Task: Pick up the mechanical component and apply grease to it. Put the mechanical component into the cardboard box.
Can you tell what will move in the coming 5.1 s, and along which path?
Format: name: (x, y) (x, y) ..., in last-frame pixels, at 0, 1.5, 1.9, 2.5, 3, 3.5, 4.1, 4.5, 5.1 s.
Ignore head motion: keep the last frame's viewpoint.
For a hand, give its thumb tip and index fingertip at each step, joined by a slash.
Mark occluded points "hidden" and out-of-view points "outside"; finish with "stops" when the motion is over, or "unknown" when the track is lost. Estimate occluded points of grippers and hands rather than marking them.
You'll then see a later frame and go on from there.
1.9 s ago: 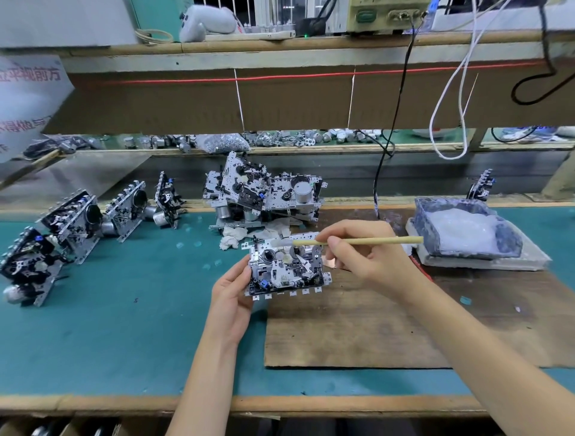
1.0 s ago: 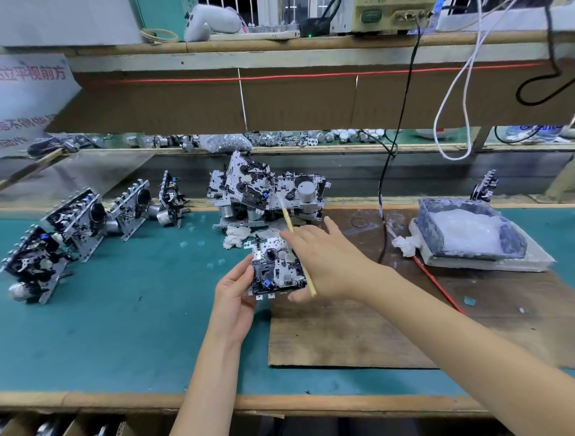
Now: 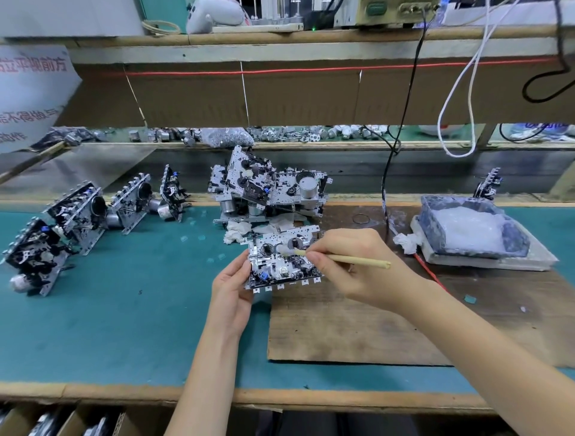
metal and black cassette mechanism: (283, 260) (285, 257) (281, 250) (297, 220) hidden hidden hidden hidden hidden
wooden-handled grease brush: (334, 257) (433, 282) (443, 263) stops
black power lead with connector: hidden (330, 253) (326, 240) (341, 191) hidden hidden hidden hidden hidden
right hand: (307, 247)/(310, 259) (433, 284)/(424, 272) (288, 291)/(285, 295) (272, 246)/(267, 245) unknown

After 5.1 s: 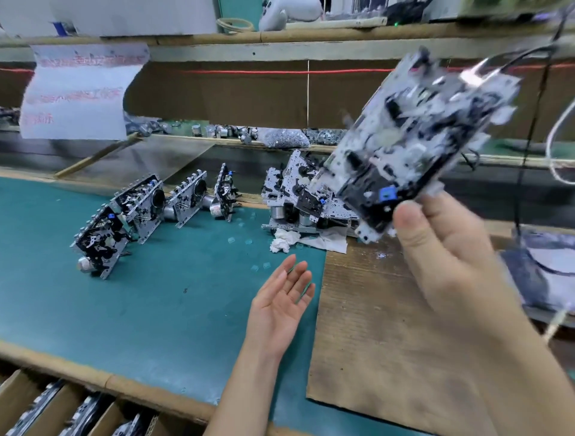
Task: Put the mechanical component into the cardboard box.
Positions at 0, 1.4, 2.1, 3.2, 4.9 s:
black power lead with connector: hidden (378, 230) (374, 227) (367, 221) hidden

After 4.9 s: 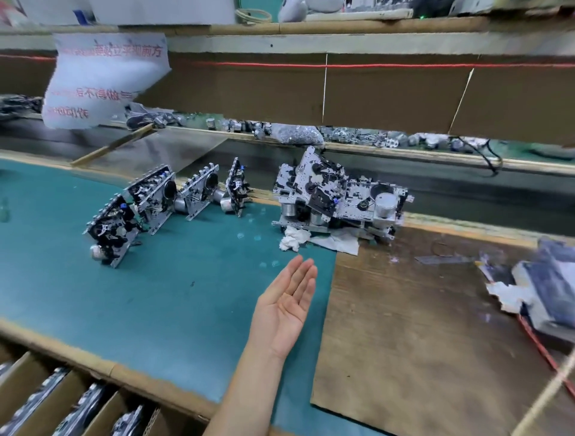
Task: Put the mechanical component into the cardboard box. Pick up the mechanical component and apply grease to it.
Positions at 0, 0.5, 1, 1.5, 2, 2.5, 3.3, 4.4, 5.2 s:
metal and black cassette mechanism: hidden hidden hidden (401, 265) (435, 303) (381, 305) outside outside outside
black power lead with connector: hidden hidden hidden (427, 200) (468, 236) hidden hidden hidden hidden

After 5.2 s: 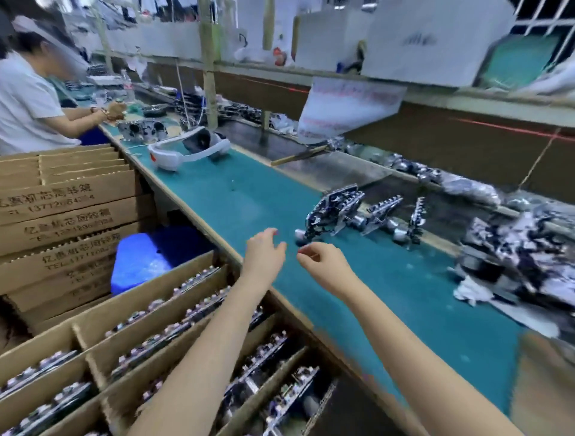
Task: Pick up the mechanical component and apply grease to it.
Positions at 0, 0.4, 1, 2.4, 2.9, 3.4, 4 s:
metal and black cassette mechanism: (322, 218) (328, 210) (442, 262) (509, 336) (514, 339) stops
black power lead with connector: hidden (561, 347) (561, 347) outside outside outside outside
left hand: (282, 240)/(273, 230) (318, 221)/(307, 220) (423, 275)/(434, 282) (469, 320)/(512, 338) (472, 320)/(520, 340) (473, 320)/(516, 337) (473, 319)/(516, 337)
right hand: (298, 254)/(296, 255) (392, 273)/(386, 273) (472, 284)/(473, 269) outside outside outside outside

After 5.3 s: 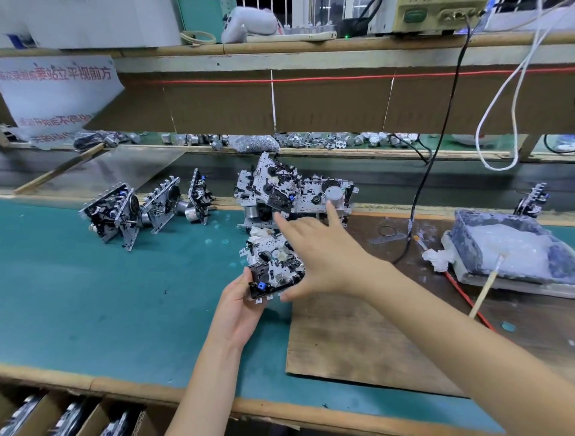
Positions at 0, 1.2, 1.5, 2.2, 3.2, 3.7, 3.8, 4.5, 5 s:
metal and black cassette mechanism: (277, 264) (314, 262) (313, 265) (311, 270) (308, 263) (305, 261) stops
wooden-handled grease brush: (480, 300) (480, 300) (486, 265) (419, 246) (378, 245) (386, 250) (371, 251) (363, 236) (356, 247)
black power lead with connector: hidden (358, 251) (358, 256) (357, 263) (349, 252) (346, 251) hidden hidden hidden
left hand: (252, 267)/(275, 262) (281, 266)/(304, 268) (281, 267)/(305, 269) (278, 269)/(301, 273) (277, 269)/(298, 267) (272, 267)/(293, 263) stops
right hand: (277, 294)/(274, 207) (453, 285)/(473, 313) (493, 276)/(469, 259) (376, 243)/(368, 246) (353, 237)/(339, 223) (353, 242)/(341, 242) (340, 248)/(330, 250) (337, 227)/(324, 223) (328, 239)/(320, 249)

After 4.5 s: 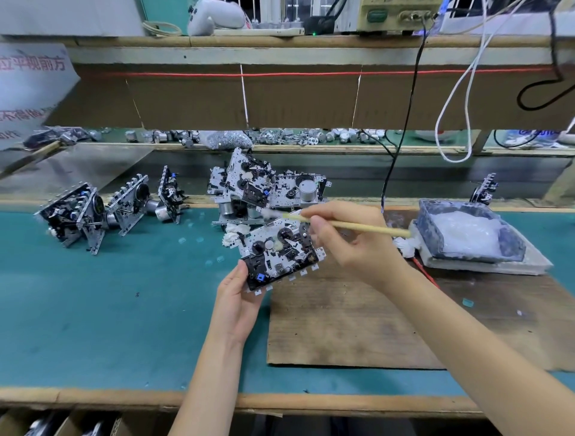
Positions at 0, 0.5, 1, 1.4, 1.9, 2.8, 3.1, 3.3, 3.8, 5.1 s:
wooden-handled grease brush: (335, 223) (329, 234) (323, 231) (342, 220) (346, 232) (362, 231) (374, 206) (367, 220) (338, 231) (333, 221)
black power lead with connector: hidden hidden hidden (320, 236) (318, 230) (326, 234) (330, 245) (327, 244) hidden hidden
right hand: (311, 216)/(298, 214) (303, 229)/(296, 239) (299, 228)/(291, 237) (325, 210)/(310, 200) (321, 228)/(322, 230) (327, 227)/(336, 246) (348, 197)/(337, 175) (332, 214)/(320, 212) (306, 234)/(304, 241) (306, 216)/(303, 230)

